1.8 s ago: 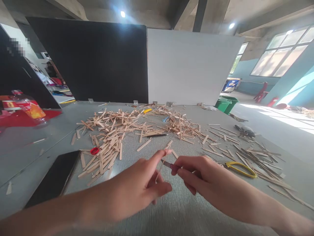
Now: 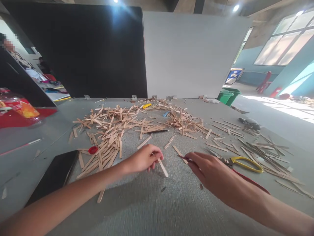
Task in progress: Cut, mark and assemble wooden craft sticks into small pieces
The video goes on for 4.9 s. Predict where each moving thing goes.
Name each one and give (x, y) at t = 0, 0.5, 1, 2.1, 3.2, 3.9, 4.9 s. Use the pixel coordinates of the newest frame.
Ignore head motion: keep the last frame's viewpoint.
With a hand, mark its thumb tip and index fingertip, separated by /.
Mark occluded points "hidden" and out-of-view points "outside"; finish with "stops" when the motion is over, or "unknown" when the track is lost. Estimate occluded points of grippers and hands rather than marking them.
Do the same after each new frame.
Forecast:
dark red craft knife: (189, 161) (176, 173) (175, 171) hidden hidden (175, 165) hidden
wooden craft stick with rectangular slot: (162, 166) (162, 166) (165, 167) (168, 164) stops
left hand: (164, 158)/(161, 164) (158, 168)/(158, 172) (164, 172)/(156, 177) (165, 167)/(160, 175) (165, 168)/(160, 177) (164, 169)/(160, 179) (166, 169)/(160, 180)
right hand: (189, 161)/(187, 166) (184, 181)/(175, 170) (185, 179)/(176, 170) (188, 164)/(184, 168) (185, 161)/(183, 165) (188, 164)/(185, 168) (187, 164)/(185, 170)

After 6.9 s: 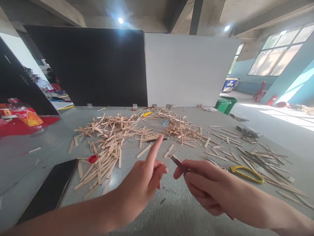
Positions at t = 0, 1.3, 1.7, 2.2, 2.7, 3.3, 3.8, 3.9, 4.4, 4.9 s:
dark red craft knife: (183, 167) (184, 176) (177, 171) (175, 179) (176, 183) (175, 186) (176, 180) (184, 181) (177, 171) (174, 173)
wooden craft stick with rectangular slot: hidden hidden (162, 162) (164, 169) (164, 176) (163, 175) (164, 173) (164, 170) (168, 156) (168, 157)
left hand: (167, 166)/(162, 139) (166, 185)/(171, 157) (165, 176)/(162, 147) (161, 188)/(163, 158) (164, 196)/(162, 164) (161, 193)/(160, 164) (167, 191)/(162, 159) (168, 186)/(162, 155) (169, 167)/(169, 178) (162, 173)/(159, 191)
right hand: (185, 174)/(175, 181) (188, 175)/(182, 185) (182, 175)/(173, 179) (177, 183)/(172, 196) (176, 186)/(171, 200) (175, 187)/(175, 205) (180, 184)/(174, 188) (184, 190)/(173, 182) (181, 167)/(175, 191) (171, 176)/(173, 198)

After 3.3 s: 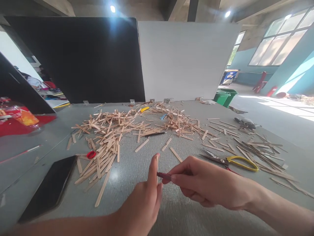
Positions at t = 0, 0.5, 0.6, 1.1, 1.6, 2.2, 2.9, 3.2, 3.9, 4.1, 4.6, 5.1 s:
dark red craft knife: (168, 177) (170, 171) (178, 172) (171, 163) (167, 165) (171, 153) (168, 156) (167, 159) (164, 162) (166, 161) (169, 158) (165, 161)
wooden craft stick with rectangular slot: (158, 167) (160, 165) (159, 163) (162, 150) (161, 150) (162, 153) (164, 154) (165, 159) (161, 160) (163, 161) (166, 157) (161, 160)
left hand: (157, 185)/(156, 157) (163, 182)/(158, 152) (163, 178)/(157, 148) (163, 160)/(164, 170) (156, 165)/(153, 183) (156, 156)/(158, 155) (148, 186)/(146, 149) (148, 186)/(146, 149) (148, 187)/(146, 150) (148, 188)/(146, 150) (148, 191)/(147, 150) (148, 187)/(146, 149)
right hand: (168, 178)/(168, 194) (173, 175)/(168, 179) (177, 180)/(168, 173) (174, 159)/(168, 182) (163, 168)/(166, 189) (175, 157)/(169, 159) (167, 158)/(171, 164) (167, 160)/(169, 168) (167, 161)/(169, 169) (169, 161)/(169, 167) (167, 162)/(171, 167) (165, 163)/(171, 168)

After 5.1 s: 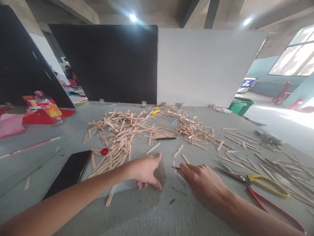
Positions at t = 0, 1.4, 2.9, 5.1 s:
dark red craft knife: (179, 168) (185, 165) (196, 178) (210, 162)
wooden craft stick with rectangular slot: (174, 167) (181, 164) (187, 154) (177, 176)
left hand: (160, 194)/(158, 153) (161, 193)/(158, 153) (180, 162)/(172, 178) (188, 170)/(180, 147)
right hand: (180, 170)/(184, 177) (183, 168)/(185, 176) (194, 181)/(180, 185) (206, 162)/(209, 170)

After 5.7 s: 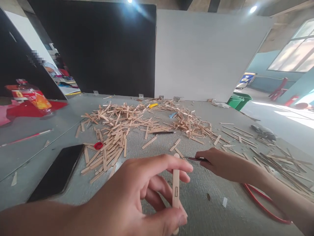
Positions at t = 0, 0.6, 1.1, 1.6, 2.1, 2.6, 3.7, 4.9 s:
wooden craft stick with rectangular slot: (176, 191) (177, 190) (177, 189) (180, 176) (184, 167) (174, 156) (175, 162) (176, 164)
left hand: (188, 212)/(189, 180) (189, 211)/(196, 182) (187, 209)/(189, 156) (185, 188)/(181, 196) (163, 170)/(184, 166) (172, 158)/(174, 156) (175, 166)/(164, 174) (171, 164)/(173, 167)
right hand: (200, 161)/(200, 168) (202, 163)/(200, 166) (202, 163)/(198, 163) (205, 170)/(198, 161) (194, 152)/(184, 159) (183, 158)/(182, 169) (175, 163)/(177, 161) (178, 158)/(179, 168)

